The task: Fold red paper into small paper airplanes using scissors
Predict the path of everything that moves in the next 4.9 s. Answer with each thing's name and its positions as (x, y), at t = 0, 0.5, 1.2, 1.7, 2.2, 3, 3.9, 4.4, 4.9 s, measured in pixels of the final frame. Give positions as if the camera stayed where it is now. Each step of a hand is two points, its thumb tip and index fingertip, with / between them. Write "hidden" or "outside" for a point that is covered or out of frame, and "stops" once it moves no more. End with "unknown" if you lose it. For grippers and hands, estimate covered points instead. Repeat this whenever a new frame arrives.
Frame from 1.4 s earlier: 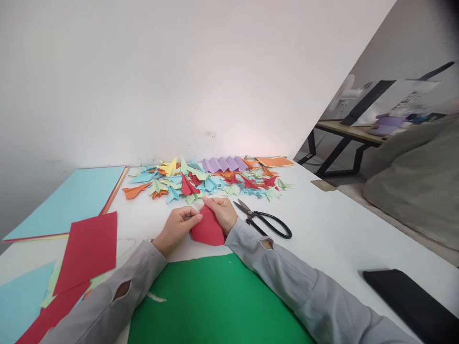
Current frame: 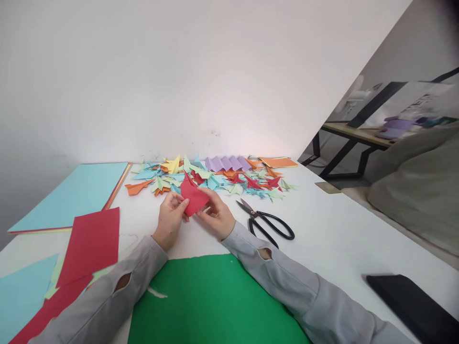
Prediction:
left hand: (191, 198)/(183, 201) (194, 202)/(194, 200) (200, 207)/(200, 205) (197, 200)/(189, 203) (203, 206)/(194, 205) (203, 205)/(193, 208) (200, 205)/(193, 207) (203, 208)/(198, 210) (208, 213)/(202, 217)
right hand: (197, 213)/(195, 191) (198, 209)/(196, 205) (199, 208)/(200, 204) (200, 200)/(204, 204) (200, 202)/(205, 204) (199, 205)/(205, 201) (202, 199)/(207, 187) (200, 204)/(203, 207) (200, 203)/(206, 209)

